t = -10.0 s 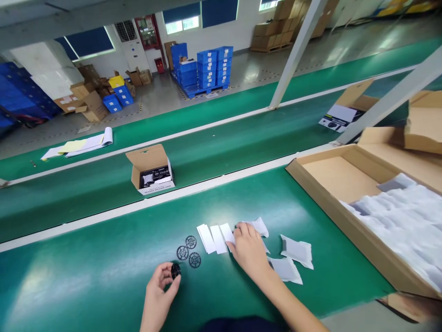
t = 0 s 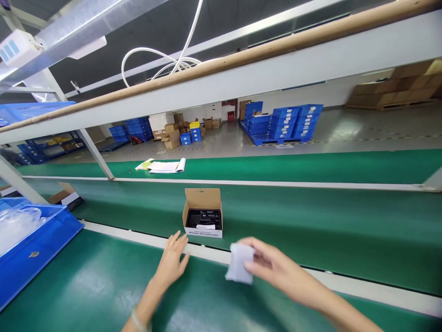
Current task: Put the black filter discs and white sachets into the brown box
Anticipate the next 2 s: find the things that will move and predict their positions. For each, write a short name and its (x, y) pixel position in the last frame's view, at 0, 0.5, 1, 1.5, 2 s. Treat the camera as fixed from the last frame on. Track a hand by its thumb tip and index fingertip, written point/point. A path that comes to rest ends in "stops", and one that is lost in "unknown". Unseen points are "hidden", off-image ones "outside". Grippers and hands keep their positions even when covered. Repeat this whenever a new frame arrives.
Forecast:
white sachet: (240, 263) (206, 218) (223, 217) stops
left hand: (187, 252)/(189, 239) (180, 283)/(184, 270) (199, 304)/(201, 282) outside outside
right hand: (243, 259)/(233, 251) (209, 213)/(207, 212) (242, 245)/(236, 241) outside outside

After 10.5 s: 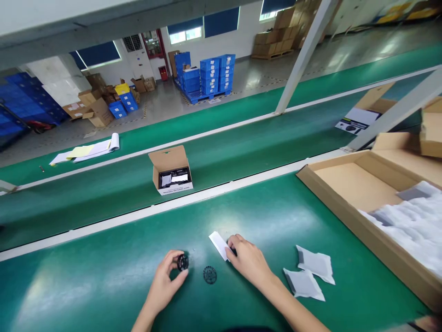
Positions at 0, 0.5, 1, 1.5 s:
white sachet: (316, 264) (316, 264) (312, 260) (237, 243)
white sachet: (304, 284) (304, 284) (300, 281) (238, 271)
black filter disc: (183, 262) (210, 291) (218, 283) (219, 295)
white paper card: (220, 244) (224, 244) (210, 283) (211, 295)
left hand: (186, 269)/(186, 256) (205, 270)/(210, 276) (216, 268)/(214, 268) (218, 277)/(216, 284)
right hand: (229, 249)/(228, 249) (227, 257)/(226, 250) (305, 258)/(308, 244) (251, 256)/(251, 242)

